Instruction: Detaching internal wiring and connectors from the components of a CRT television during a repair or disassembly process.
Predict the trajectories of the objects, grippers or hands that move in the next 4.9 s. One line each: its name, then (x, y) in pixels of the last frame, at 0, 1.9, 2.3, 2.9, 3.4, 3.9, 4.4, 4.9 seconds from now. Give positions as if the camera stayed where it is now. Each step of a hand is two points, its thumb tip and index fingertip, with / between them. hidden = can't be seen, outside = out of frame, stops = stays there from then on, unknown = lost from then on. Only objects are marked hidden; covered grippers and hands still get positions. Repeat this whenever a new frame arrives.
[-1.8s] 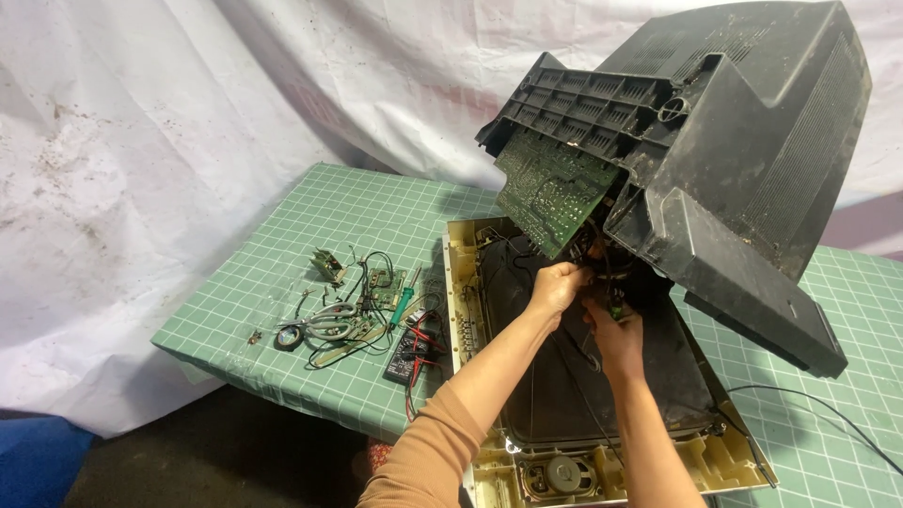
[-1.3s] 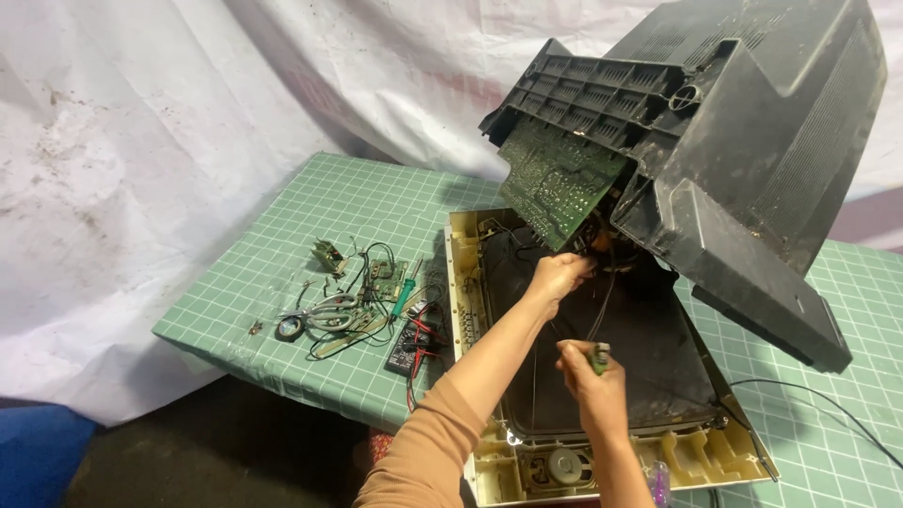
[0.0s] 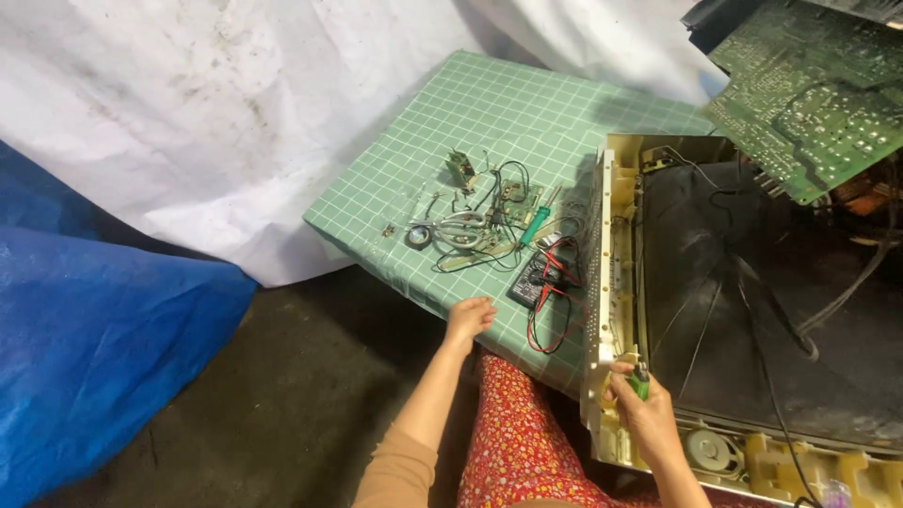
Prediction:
green lighter: (639, 382) (653, 425) (667, 437) (671, 437) (703, 422) (780, 378) (812, 331) (769, 314)
thin black wire with bare tip: hidden hidden hidden (660, 247) (707, 249) (703, 245) (718, 252) (711, 249)
left hand: (491, 304)/(491, 300) (658, 211)/(656, 198) (628, 232)/(628, 218) (668, 263)/(655, 231) (705, 311)/(713, 291) (719, 298)/(725, 288) (721, 309)/(727, 307) (714, 298)/(720, 297)
right hand: (614, 374)/(609, 366) (630, 421)/(636, 407) (647, 422)/(643, 419) (654, 424)/(650, 420) (682, 403)/(676, 390) (744, 353)/(729, 345) (790, 313)/(773, 299) (753, 317)/(746, 306)

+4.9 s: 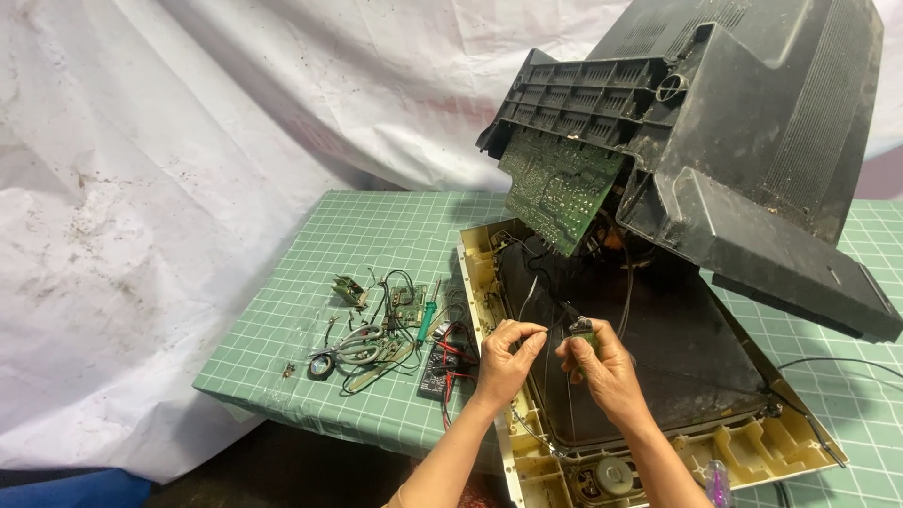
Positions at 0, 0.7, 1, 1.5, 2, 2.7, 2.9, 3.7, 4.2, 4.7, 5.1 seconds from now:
green lighter: (584, 334) (573, 342) (573, 341) (575, 340) (579, 347) (585, 351) (591, 358) (607, 416) (603, 442) (593, 453) (598, 451)
thin black wire with bare tip: (526, 299) (519, 297) (521, 297) (523, 298) (521, 298) (527, 305) (522, 306) (517, 318) (520, 313) (513, 300) hidden
left hand: (542, 335)/(547, 333) (537, 330)/(537, 331) (540, 329)/(537, 330) (538, 327)/(537, 326) (528, 324)/(528, 324) (545, 340)/(544, 339) (547, 352)/(547, 352) (550, 376)/(547, 373) (567, 356)/(565, 358) (556, 339)/(556, 340) (580, 275)/(573, 271)
right hand: (574, 341)/(570, 333) (566, 304)/(561, 355) (563, 305)/(563, 360) (582, 297)/(560, 343) (573, 344)/(565, 334) (583, 357)/(577, 344) (587, 367)/(582, 361) (602, 422)/(600, 419) (598, 446)/(603, 437) (589, 455)/(595, 449) (591, 452)/(599, 444)

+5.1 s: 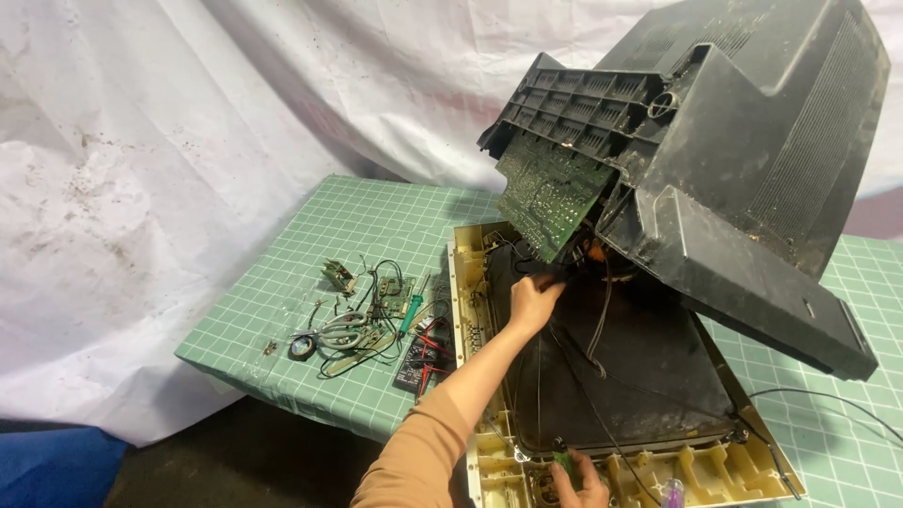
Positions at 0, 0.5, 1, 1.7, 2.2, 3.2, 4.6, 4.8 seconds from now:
green lighter: (563, 459) (562, 460) (557, 460) (558, 464) (557, 467) (579, 440) (574, 339) (569, 336)
thin black wire with bare tip: hidden hidden hidden (486, 306) (488, 314) (502, 318) (505, 303) (506, 300)
left hand: (562, 283)/(557, 279) (561, 295)/(564, 301) (558, 295)/(566, 296) (492, 333)/(491, 333) (483, 359)/(490, 360) (530, 364)/(535, 358) (526, 340)/(527, 341) (524, 336)/(524, 336)
right hand: (556, 459)/(564, 452) (555, 459)/(564, 452) (551, 456)/(561, 451) (549, 467)/(558, 455) (549, 470)/(558, 459) (563, 443)/(569, 431) (567, 342)/(560, 330) (565, 337)/(553, 330)

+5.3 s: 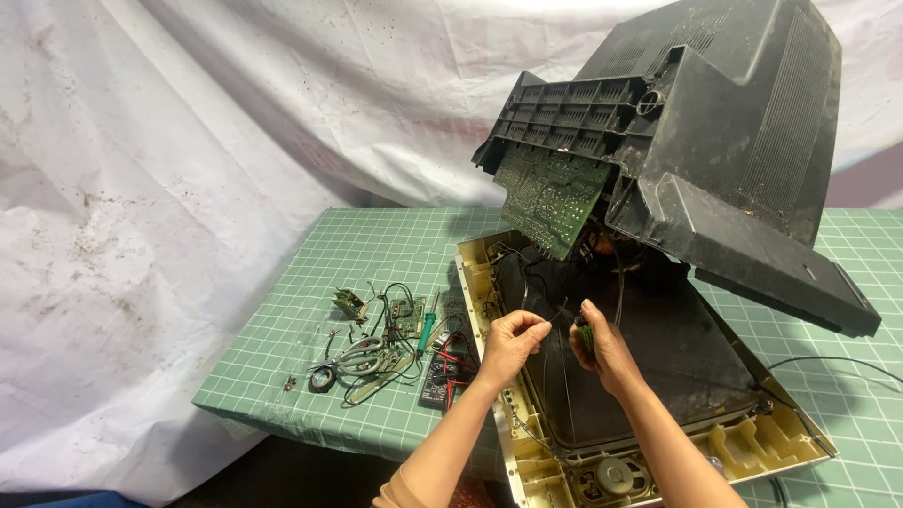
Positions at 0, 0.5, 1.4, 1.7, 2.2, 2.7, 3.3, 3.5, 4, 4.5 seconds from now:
green lighter: (584, 336) (580, 336) (584, 347) (583, 362) (565, 394) (900, 444) (872, 430) (644, 411) (535, 371) (531, 361)
thin black wire with bare tip: (525, 291) (524, 293) (525, 296) (519, 297) (510, 315) (531, 320) (523, 320) (520, 320) (513, 320) (508, 317)
left hand: (549, 324)/(546, 324) (552, 324)/(550, 324) (552, 326)/(551, 324) (544, 329)/(545, 331) (528, 353)/(531, 353) (526, 363)/(529, 364) (527, 365)/(527, 364) (533, 367)/(531, 367) (523, 374)/(527, 371) (532, 362)/(526, 354)
right hand: (583, 297)/(571, 339) (573, 299)/(568, 338) (596, 310)/(567, 340) (572, 355)/(568, 349) (560, 389)/(555, 388) (887, 443)/(878, 437) (852, 435)/(834, 442) (643, 421)/(645, 414) (541, 378)/(544, 357) (539, 369)/(535, 365)

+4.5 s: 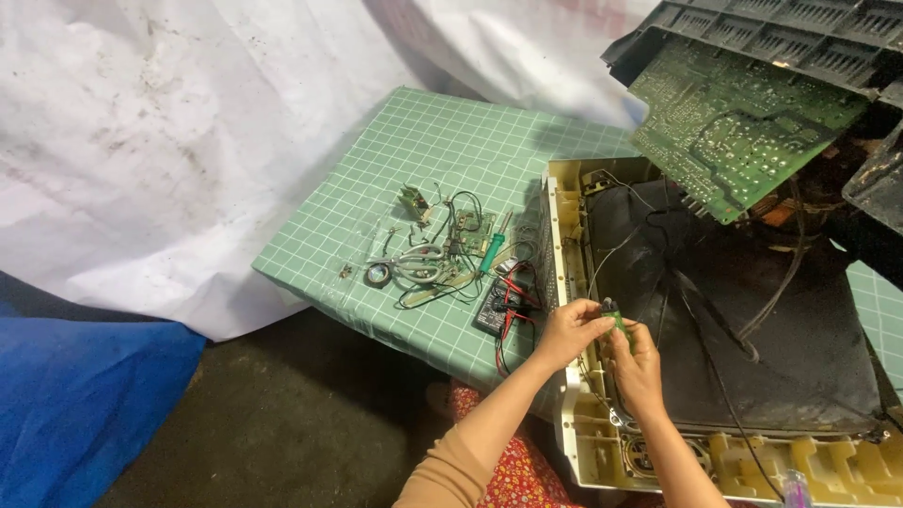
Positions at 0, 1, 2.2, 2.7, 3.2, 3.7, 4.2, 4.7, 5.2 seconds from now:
green lighter: (615, 320) (465, 328) stops
thin black wire with bare tip: (600, 265) (611, 281) (616, 272) (607, 272) (617, 271) (628, 263) (641, 253) (615, 256) (607, 269)
left hand: (615, 322)/(608, 310) (463, 322)/(456, 313) (607, 321)/(614, 303) (568, 313)/(572, 298) (630, 304)/(634, 302) (630, 287)/(633, 289) (661, 274)/(662, 275) (640, 302)/(638, 300) (620, 321)/(613, 321)
right hand: (619, 329)/(614, 323) (648, 344)/(634, 334) (656, 336)/(641, 330) (636, 330)/(623, 325) (665, 304)/(668, 284) (691, 248)/(695, 242) (679, 247)/(670, 249) (677, 302)/(682, 284) (731, 429)/(729, 408)

